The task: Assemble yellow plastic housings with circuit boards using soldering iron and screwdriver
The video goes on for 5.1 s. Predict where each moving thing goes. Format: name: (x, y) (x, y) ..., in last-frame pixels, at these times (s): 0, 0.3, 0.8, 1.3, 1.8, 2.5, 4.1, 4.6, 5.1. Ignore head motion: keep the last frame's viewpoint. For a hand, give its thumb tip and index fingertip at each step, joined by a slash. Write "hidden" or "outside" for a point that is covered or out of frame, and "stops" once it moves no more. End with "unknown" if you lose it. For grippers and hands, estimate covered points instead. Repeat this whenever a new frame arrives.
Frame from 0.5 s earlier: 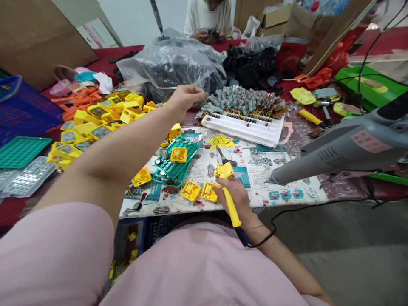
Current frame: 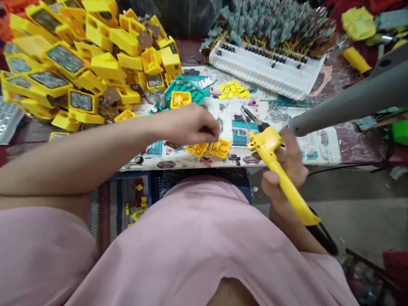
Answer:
yellow soldering iron: (279, 164) (320, 185) (284, 188) (267, 185) (280, 185) (284, 182) hidden hidden (263, 151)
left hand: (212, 137)/(214, 141) (207, 141)/(208, 143) (211, 138)/(210, 137) (212, 139)/(210, 139) (213, 139)/(210, 139) (211, 137)/(208, 137) (214, 146)/(208, 147) (213, 146)/(211, 147) (186, 140)/(185, 138)

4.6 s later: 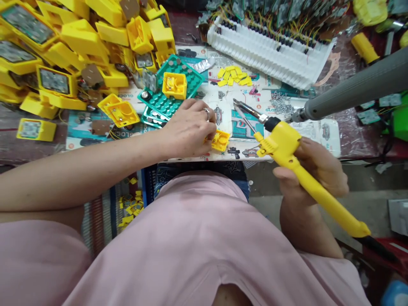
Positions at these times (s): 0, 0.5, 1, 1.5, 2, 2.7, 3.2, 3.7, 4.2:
yellow soldering iron: hidden (267, 144) (230, 120) (245, 127) (246, 129) (247, 132) (246, 140) (248, 131) (245, 129)
small brown and green circuit board with wires: hidden (192, 135) (201, 121) (211, 119) (214, 122) (216, 131) (214, 134) (217, 124) (218, 124)
left hand: (211, 139)/(208, 140) (182, 131)/(180, 129) (187, 120)/(194, 112) (203, 123)/(210, 119) (205, 124)/(209, 125) (206, 131)/(210, 129) (210, 137)/(213, 128) (210, 130)/(215, 120) (212, 126)/(213, 128)

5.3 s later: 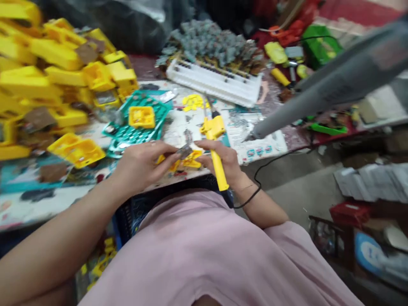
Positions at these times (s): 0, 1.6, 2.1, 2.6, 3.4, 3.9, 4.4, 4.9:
yellow soldering iron: (215, 149) hidden (282, 123) stops
yellow plastic housing: (193, 160) (200, 122) (198, 134) (203, 137) (201, 127) (196, 121) (196, 122) (193, 117)
small brown and green circuit board with wires: (185, 151) (191, 146) hidden hidden hidden hidden hidden hidden
left hand: (179, 153)/(179, 155) (195, 111)/(210, 124) (195, 141)/(203, 129) (191, 139)/(203, 132) (196, 114)/(208, 125) (191, 112)/(199, 120) (199, 113)/(193, 131) (189, 104)/(196, 116)

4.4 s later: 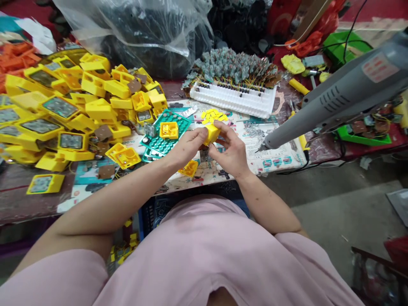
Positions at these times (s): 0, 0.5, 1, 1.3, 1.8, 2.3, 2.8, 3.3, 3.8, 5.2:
yellow plastic housing: (210, 134) (208, 130) (205, 129) (208, 130) (197, 146) (195, 155) (243, 119) (250, 132) (242, 140) (182, 166)
small brown and green circuit board with wires: hidden hidden (206, 145) (205, 144) (211, 142) (218, 141) (226, 140) (238, 161) (236, 167) hidden
small yellow battery cover: hidden (214, 137) (217, 154) stops
left hand: (212, 127)/(207, 142) (204, 119)/(210, 129) (198, 122)/(208, 125) (201, 118)/(209, 126) (191, 137)/(202, 138) (190, 137)/(202, 137) (187, 134)/(207, 133) (196, 138)/(203, 132) (201, 143)/(210, 141) (178, 153)/(193, 142)
right hand: (210, 146)/(211, 124) (213, 139)/(216, 121) (212, 137)/(213, 125) (213, 134)/(211, 123) (203, 159)/(193, 148) (197, 165)/(188, 143) (257, 117)/(234, 107) (264, 122)/(241, 129) (255, 129)/(234, 137) (186, 156)/(183, 165)

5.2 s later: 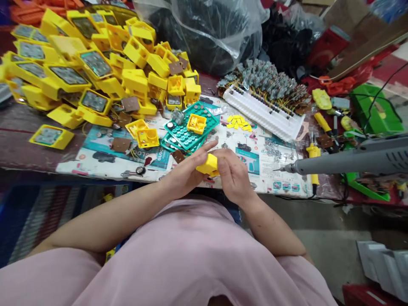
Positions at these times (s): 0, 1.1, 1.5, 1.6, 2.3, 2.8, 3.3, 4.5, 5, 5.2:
yellow plastic housing: (208, 165) (193, 140) (190, 138) (190, 137) (183, 138) (184, 132) (189, 134) (190, 135) (196, 138) (198, 140)
small brown and green circuit board with wires: hidden (196, 156) (196, 157) (195, 157) (186, 157) (189, 154) (195, 154) (196, 154) (200, 155) (202, 157)
left hand: (213, 153)/(221, 144) (182, 132)/(199, 128) (184, 130)/(196, 129) (185, 132)/(195, 131) (175, 130)/(186, 126) (176, 127)/(187, 123) (186, 127)/(194, 126) (187, 129)/(195, 127) (205, 139)/(201, 132) (209, 142)/(204, 134)
right hand: (221, 158)/(209, 164) (213, 119)/(217, 119) (205, 135)/(197, 131) (203, 135)/(194, 136) (208, 112)/(205, 113) (203, 112)/(207, 113) (201, 132)/(196, 133) (204, 134)/(198, 134) (213, 143)/(203, 136) (213, 141)/(206, 136)

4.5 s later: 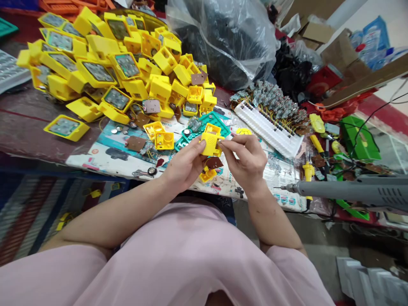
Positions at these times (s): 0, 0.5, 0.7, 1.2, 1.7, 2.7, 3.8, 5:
yellow plastic housing: (211, 144) (215, 147) (216, 149) (217, 151) (219, 153) (219, 143) (222, 146) (219, 141)
small brown and green circuit board with wires: (214, 162) (218, 163) (219, 165) hidden hidden (224, 165) (231, 168) (237, 154)
left hand: (210, 140)/(216, 138) (226, 150)/(219, 143) (229, 153)/(221, 144) (231, 151)/(221, 143) (226, 152)/(221, 145) (226, 135)/(228, 139) (227, 135)/(227, 142) (226, 135)/(224, 132)
right hand: (224, 145)/(218, 145) (229, 154)/(221, 146) (230, 152)/(223, 147) (231, 161)/(227, 155) (235, 160)/(228, 154) (243, 164)/(242, 158) (239, 169)/(236, 169) (250, 156)/(236, 154)

